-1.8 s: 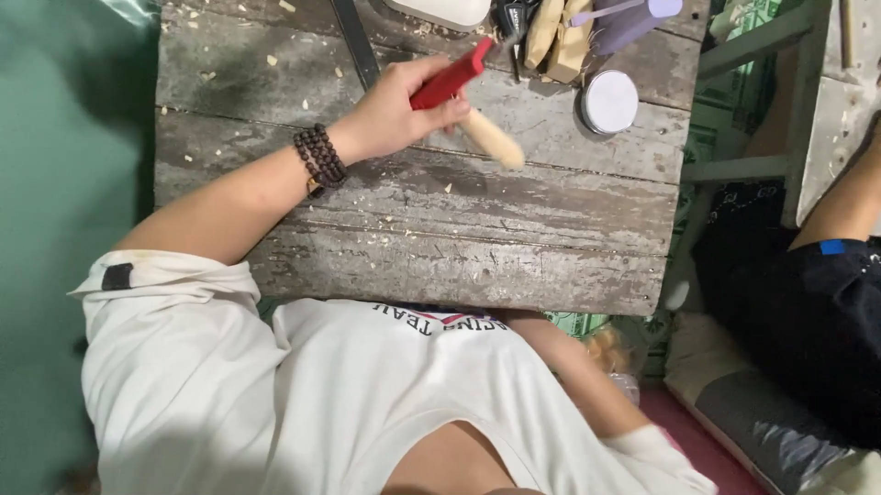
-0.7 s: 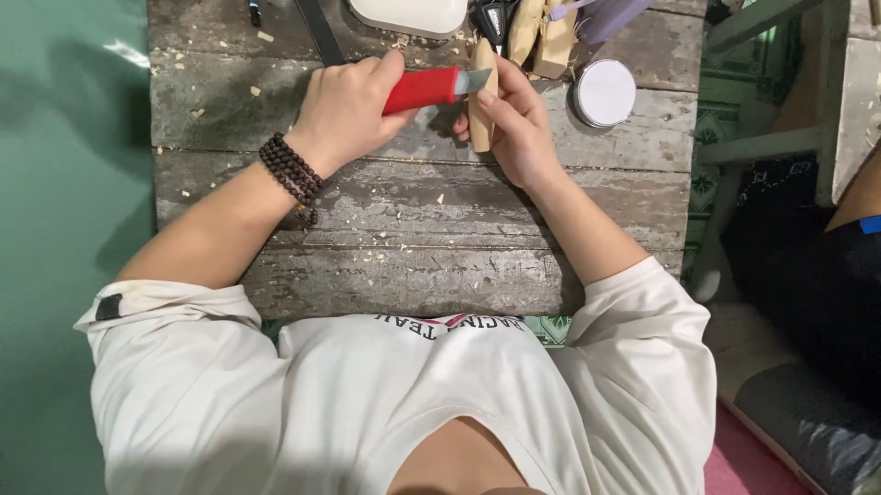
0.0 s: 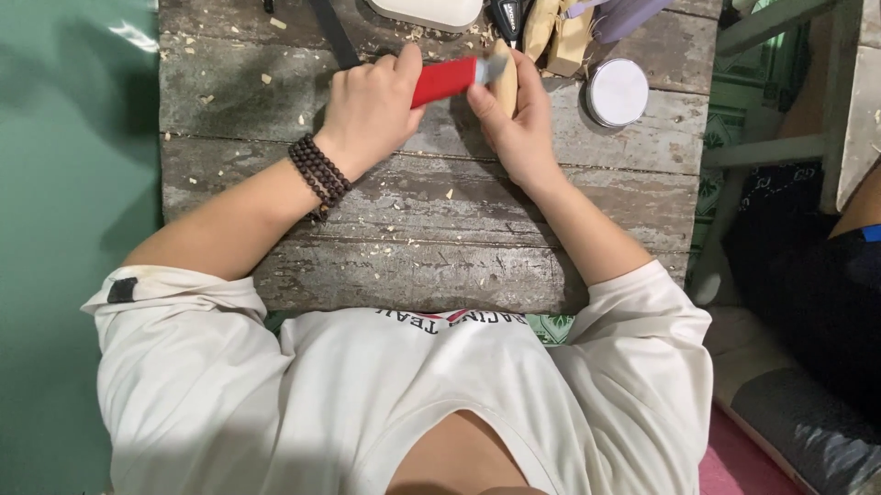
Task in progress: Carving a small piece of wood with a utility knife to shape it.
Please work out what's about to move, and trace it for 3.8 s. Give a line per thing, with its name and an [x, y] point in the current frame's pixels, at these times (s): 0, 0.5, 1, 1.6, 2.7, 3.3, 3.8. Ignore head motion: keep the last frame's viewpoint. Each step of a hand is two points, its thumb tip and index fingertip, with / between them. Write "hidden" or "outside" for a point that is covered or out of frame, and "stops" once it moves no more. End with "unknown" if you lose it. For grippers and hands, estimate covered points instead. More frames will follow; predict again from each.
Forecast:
red utility knife: [443, 80] [445, 91] [445, 100] [453, 83] stops
tapered light wood piece: [504, 81] [504, 78] [507, 82] [522, 73] stops
left hand: [424, 102]/[409, 69] [426, 105]/[415, 73] [421, 105]/[417, 80] [428, 90]/[423, 63] [428, 104]/[433, 63] [422, 97]/[425, 54] [423, 97]/[422, 57]
right hand: [472, 89]/[485, 60] [470, 91]/[492, 50] [470, 104]/[503, 40] [475, 91]/[508, 35] [463, 106]/[517, 33] [471, 96]/[522, 37] [474, 91]/[515, 41]

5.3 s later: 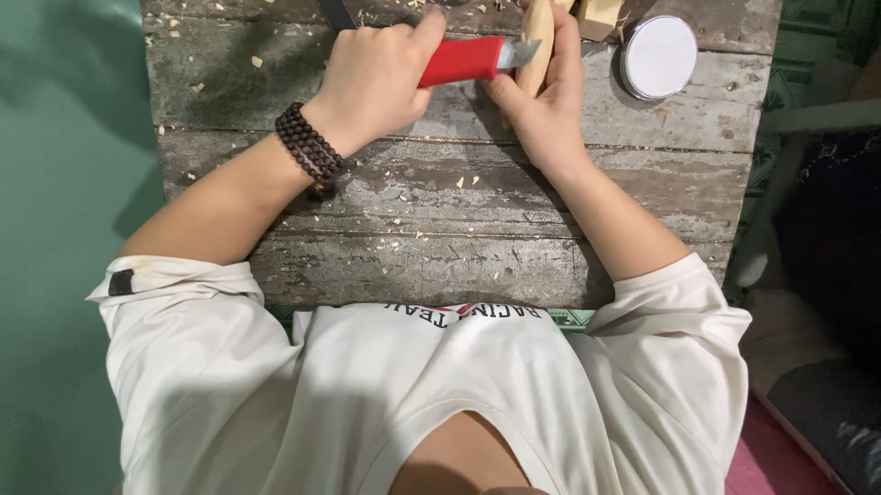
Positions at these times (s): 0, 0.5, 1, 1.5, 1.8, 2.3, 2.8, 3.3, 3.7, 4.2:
red utility knife: [460, 60] [458, 52] [462, 74] [464, 73] [462, 61] [462, 59] [465, 76] [469, 78] [467, 75] [478, 70]
left hand: [423, 75]/[428, 25] [426, 73]/[424, 35] [427, 84]/[434, 42] [430, 82]/[436, 43] [428, 79]/[433, 29] [423, 77]/[430, 41] [428, 85]/[434, 48] [441, 83]/[440, 44] [437, 84]/[436, 61] [448, 95]/[445, 65]
right hand: [485, 68]/[527, 14] [492, 68]/[509, 25] [475, 92]/[523, 8] [480, 89]/[534, 4] [482, 76]/[519, 19] [483, 74]/[518, 21] [482, 91]/[517, 9] [492, 85]/outside [481, 89]/outside [486, 86]/[553, 3]

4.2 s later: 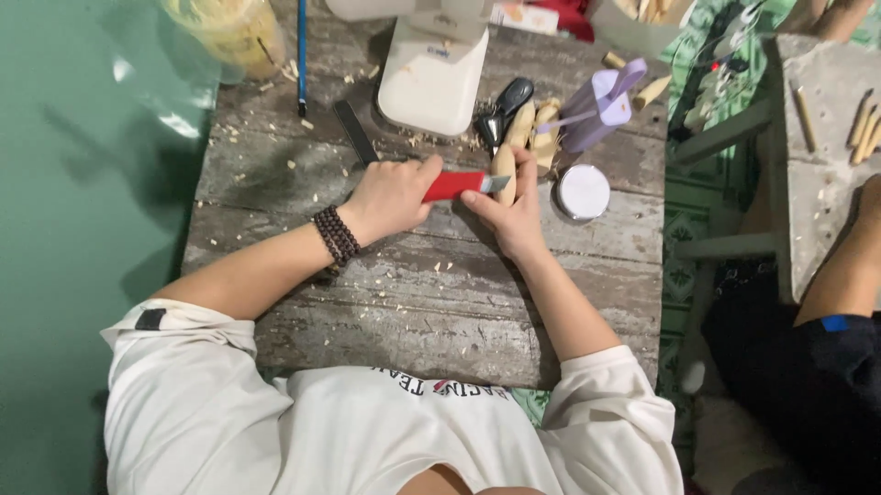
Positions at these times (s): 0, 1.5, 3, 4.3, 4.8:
right hand: [460, 193]/[507, 146] [466, 185]/[499, 144] [463, 193]/[523, 143] [459, 171]/[490, 151] [457, 180]/[502, 143]

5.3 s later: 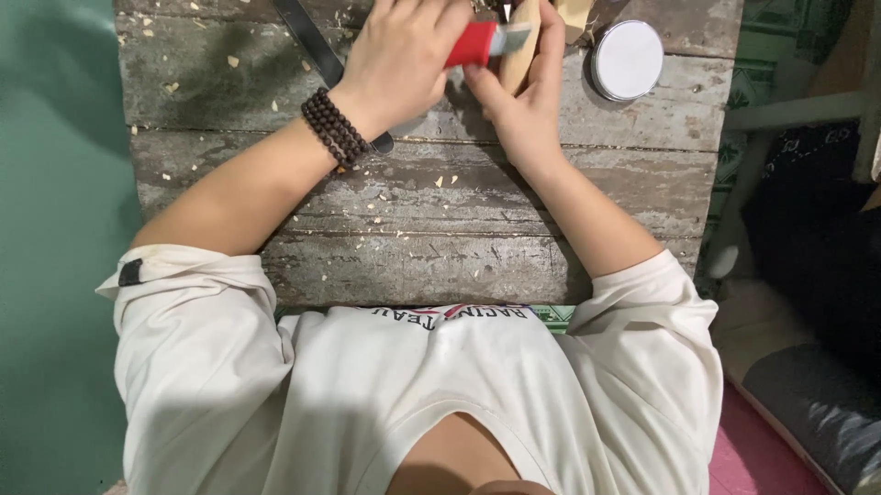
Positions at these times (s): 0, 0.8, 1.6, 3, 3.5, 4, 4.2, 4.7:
red utility knife: [469, 44] [474, 50] [470, 51] [463, 48] [461, 29] [463, 49] [458, 25] [463, 32]
tapered light wood piece: [519, 47] [529, 37] [528, 42] [523, 53] [516, 54] [522, 54] [509, 58] [513, 63]
left hand: [443, 50]/[462, 6] [447, 45]/[465, 23] [435, 50]/[465, 23] [440, 50]/[467, 15] [445, 28]/outside [434, 51]/[469, 21] [446, 39]/[466, 4] [439, 35]/[469, 2]
right hand: [472, 64]/[520, 10] [473, 64]/outside [469, 67]/outside [472, 65]/[499, 32] [475, 51]/[493, 27] [465, 65]/[505, 40] [467, 62]/[501, 58] [468, 61]/[494, 45]

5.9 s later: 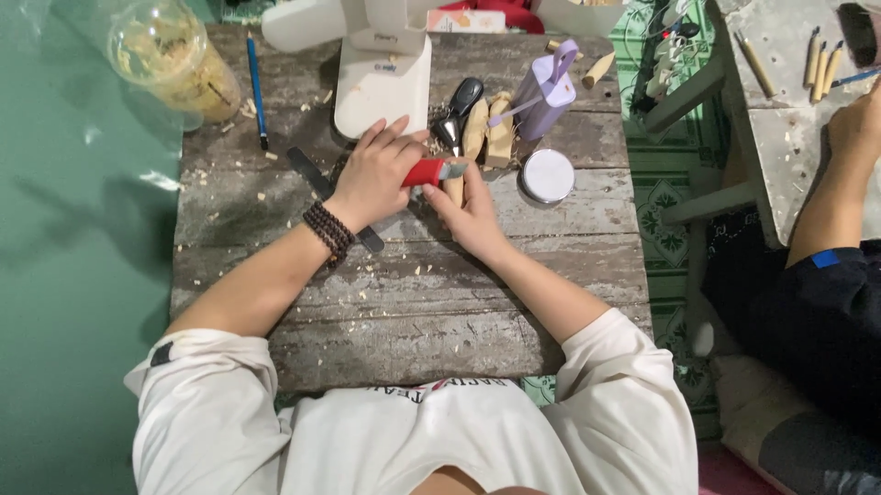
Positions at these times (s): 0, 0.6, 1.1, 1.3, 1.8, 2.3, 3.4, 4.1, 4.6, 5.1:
right hand: [428, 183]/[438, 162] [427, 187]/[438, 164] [425, 190]/[451, 154] [425, 188]/[452, 155] [427, 191]/[460, 150] [429, 185]/[460, 165] [438, 183]/[452, 166] [436, 179]/[446, 159] [443, 177]/[437, 157] [421, 190]/[446, 158]

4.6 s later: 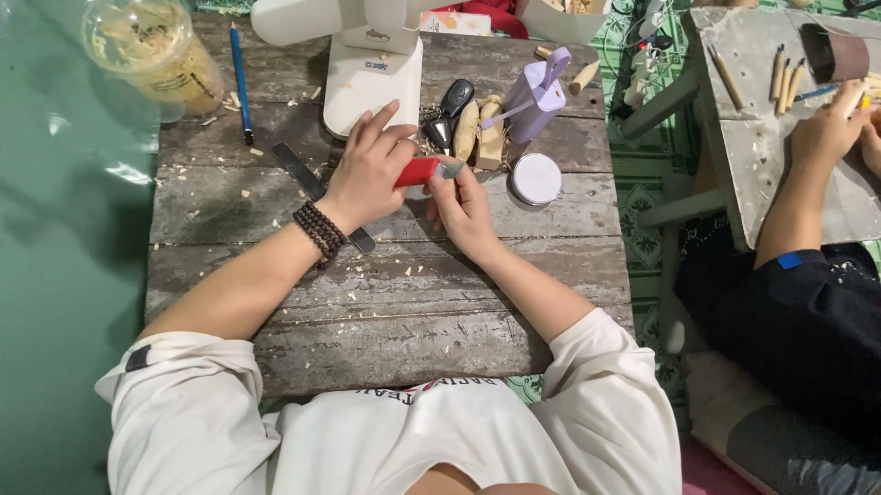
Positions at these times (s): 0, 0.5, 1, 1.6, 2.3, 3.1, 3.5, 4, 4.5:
right hand: [435, 179]/[429, 159] [413, 191]/[439, 160] [413, 184]/[435, 162] [418, 187]/[436, 165] [418, 182]/[438, 155] [419, 183]/[437, 155] [422, 187]/[432, 170] stops

